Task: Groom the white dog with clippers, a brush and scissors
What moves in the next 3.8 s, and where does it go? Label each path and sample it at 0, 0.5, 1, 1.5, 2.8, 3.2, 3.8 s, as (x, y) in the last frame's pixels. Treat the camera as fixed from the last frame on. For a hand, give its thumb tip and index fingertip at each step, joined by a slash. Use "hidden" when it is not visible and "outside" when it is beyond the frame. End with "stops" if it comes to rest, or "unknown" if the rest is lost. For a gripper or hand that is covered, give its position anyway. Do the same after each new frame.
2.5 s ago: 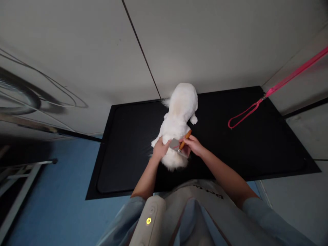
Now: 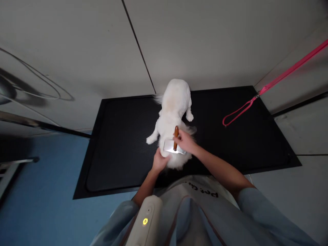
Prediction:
slicker brush with wooden handle: (175, 143) (190, 136) (184, 135) (180, 149) (184, 168) (179, 153) (176, 164)
small white dog: (173, 120) (174, 120) (172, 119) (173, 118) (174, 114) (173, 113) (176, 111)
left hand: (171, 155)/(166, 148) (155, 146)/(154, 144) (169, 137)/(168, 141) (169, 140)/(170, 139) (160, 135)/(158, 139) (161, 134)/(155, 139) (191, 135)/(185, 138)
right hand: (176, 134)/(177, 133) (193, 129)/(194, 128) (185, 133)/(185, 133) (183, 138)/(184, 136) (188, 172)/(183, 175) (185, 165)/(180, 167) (179, 174)/(174, 176)

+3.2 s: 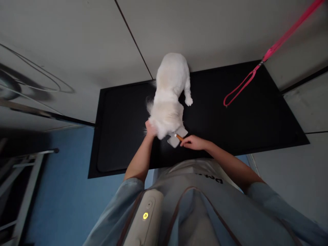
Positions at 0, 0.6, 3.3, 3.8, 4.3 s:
slicker brush with wooden handle: (178, 137) (176, 147) (200, 91) (177, 119) (177, 150)
small white dog: (169, 96) (170, 92) (192, 90) (194, 98) (197, 107)
left hand: (159, 119)/(155, 125) (189, 117)/(183, 121) (178, 91)/(175, 96) unknown
right hand: (185, 148)/(181, 150) (179, 156)/(174, 158) (193, 104)/(187, 100) (170, 142)/(166, 141) (172, 167)/(171, 166)

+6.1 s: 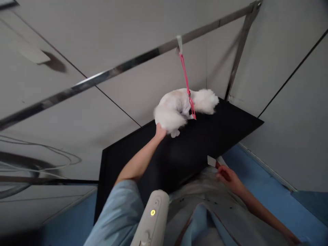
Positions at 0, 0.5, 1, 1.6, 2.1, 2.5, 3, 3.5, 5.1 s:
slicker brush with wooden handle: (216, 164) (184, 134) (178, 151) (180, 150) (179, 157) (185, 136) (178, 150) (175, 160) (182, 142)
small white dog: (179, 106) (182, 117) (184, 120) (185, 123) (187, 128) (187, 127) (187, 127) (188, 129) hidden
left hand: (169, 122)/(168, 121) (164, 130)/(169, 134) unknown
right hand: (215, 174)/(215, 172) (189, 139)/(189, 138) (188, 136)/(188, 136) (185, 142)/(185, 143) (183, 148)/(183, 149) (183, 145)/(183, 145) (179, 150)/(179, 149) (180, 148)/(181, 148) (182, 149)/(182, 148)

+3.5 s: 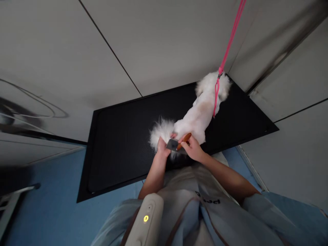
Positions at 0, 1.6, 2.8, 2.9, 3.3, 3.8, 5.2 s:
slicker brush with wooden handle: (178, 145) (190, 129) (181, 144) (188, 133) (181, 142) (187, 132) (182, 148)
right hand: (187, 134)/(187, 134) (188, 136)/(189, 135) (187, 138)/(187, 137) (187, 137)/(188, 136) (187, 137)/(187, 135) (186, 138)/(187, 137) (192, 140)/(193, 139)

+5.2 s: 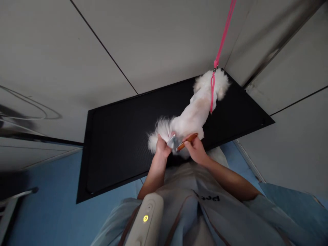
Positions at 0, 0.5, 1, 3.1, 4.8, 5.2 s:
slicker brush with wooden handle: (179, 144) (191, 130) (195, 123) (186, 128) (178, 137) (185, 124)
right hand: (190, 136)/(190, 135) (190, 136)/(191, 135) (192, 133)/(193, 133) (186, 133)/(187, 131) (180, 134)/(181, 133) (186, 129)/(187, 128)

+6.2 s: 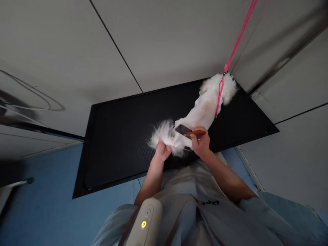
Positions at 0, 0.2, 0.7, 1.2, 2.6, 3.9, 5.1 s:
slicker brush with wooden handle: (188, 133) (191, 131) (177, 157) (187, 171) (195, 166) (189, 156) (199, 160)
left hand: (166, 133)/(171, 131) (161, 135)/(170, 136) (161, 143)/(171, 143) (169, 151)/(176, 147) (173, 152)/(177, 150) (175, 153)/(182, 150) (177, 155)/(183, 151)
right hand: (190, 134)/(191, 132) (194, 132)/(197, 131) (181, 170)/(179, 172) (189, 174)/(181, 168) (201, 170)/(191, 165) (200, 166)/(194, 157) (202, 166)/(197, 158)

